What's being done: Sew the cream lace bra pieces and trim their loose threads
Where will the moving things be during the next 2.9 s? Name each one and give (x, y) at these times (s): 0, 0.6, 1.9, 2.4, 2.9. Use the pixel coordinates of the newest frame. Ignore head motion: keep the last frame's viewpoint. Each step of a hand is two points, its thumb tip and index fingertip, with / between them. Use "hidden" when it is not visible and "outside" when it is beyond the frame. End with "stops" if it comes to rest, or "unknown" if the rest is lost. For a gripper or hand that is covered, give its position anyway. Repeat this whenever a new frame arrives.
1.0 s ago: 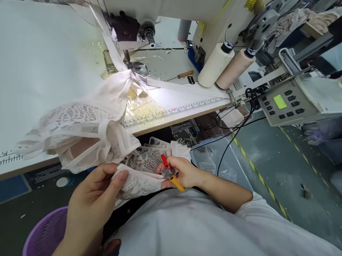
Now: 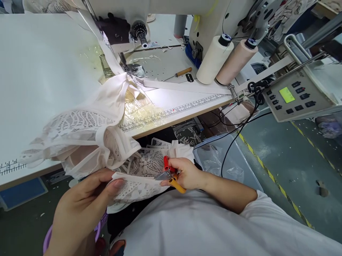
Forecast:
red and orange handled scissors: (170, 176) (170, 180) (177, 168) (183, 172) (172, 110)
cream lace bra piece: (138, 189) (136, 198) (84, 221) (88, 228) (53, 173)
left hand: (120, 179)/(119, 178) (117, 190)/(116, 201) unknown
right hand: (157, 192)/(171, 176) (155, 193)/(167, 182) (168, 175)/(175, 171) (171, 183)/(180, 175) (157, 118)/(162, 113)

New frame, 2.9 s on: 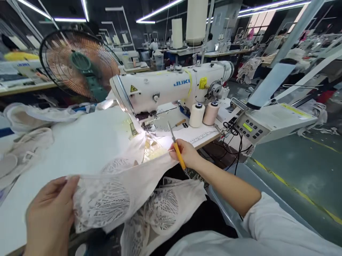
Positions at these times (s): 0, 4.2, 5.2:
red and orange handled scissors: (177, 149) (178, 125) (174, 127)
cream lace bra piece: (115, 196) (112, 173) (76, 175)
right hand: (169, 155)/(172, 152) (177, 126)/(179, 124) (79, 156)/(93, 159)

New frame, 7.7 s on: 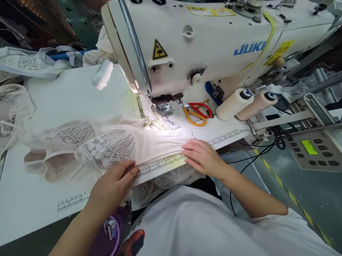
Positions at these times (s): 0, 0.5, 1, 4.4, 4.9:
cream lace bra piece: (120, 148) (123, 147) (124, 152) (136, 145) (133, 146)
left hand: (129, 174)/(137, 169) (127, 174)/(135, 166) (126, 181)/(136, 173) unknown
right hand: (186, 160)/(182, 155) (184, 154)/(180, 150) (188, 156)/(184, 153) (190, 139)/(190, 145) (186, 143)/(187, 146)

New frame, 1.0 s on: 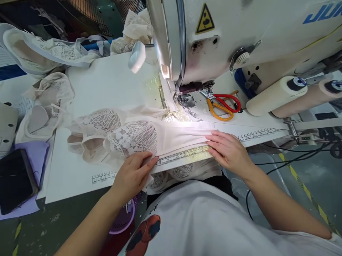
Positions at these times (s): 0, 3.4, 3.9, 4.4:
cream lace bra piece: (147, 139) (160, 133) (157, 133) (153, 134)
right hand: (209, 150)/(205, 146) (213, 132)/(211, 139) (208, 136)/(209, 139) (210, 137)/(210, 141)

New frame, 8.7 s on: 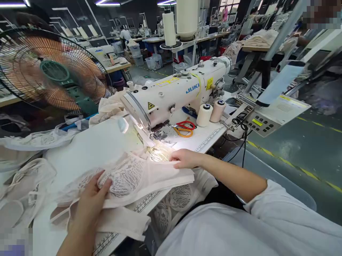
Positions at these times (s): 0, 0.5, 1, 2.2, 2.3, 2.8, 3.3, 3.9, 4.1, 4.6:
cream lace bra piece: (134, 178) (124, 182) (125, 180) (129, 173) (129, 173) (127, 185) (131, 185) (136, 200) (100, 236) outside
cream lace bra piece: (72, 199) (72, 199) (72, 199) (72, 199) (72, 199) (72, 199) (72, 199) (72, 199) (72, 199) (81, 210)
right hand: (175, 169)/(170, 166) (171, 162)/(173, 164) (174, 164)/(172, 166) unknown

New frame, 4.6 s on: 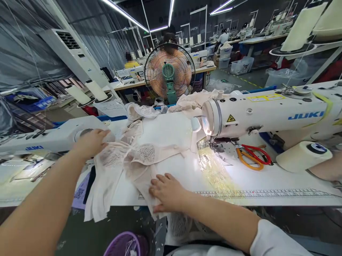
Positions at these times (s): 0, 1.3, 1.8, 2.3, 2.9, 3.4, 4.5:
cream lace bra piece: (107, 171) (117, 163) stops
cream lace bra piece: (147, 160) (204, 144) stops
cream lace bra piece: hidden (154, 215) (172, 220) (178, 214) (186, 198) (201, 199) (203, 200)
right hand: (150, 216)/(148, 192) (175, 215)/(175, 209) (172, 231)/(176, 223) (209, 194)/(207, 195) (201, 174)/(206, 176) (202, 180)/(203, 180) (203, 183)/(200, 188)

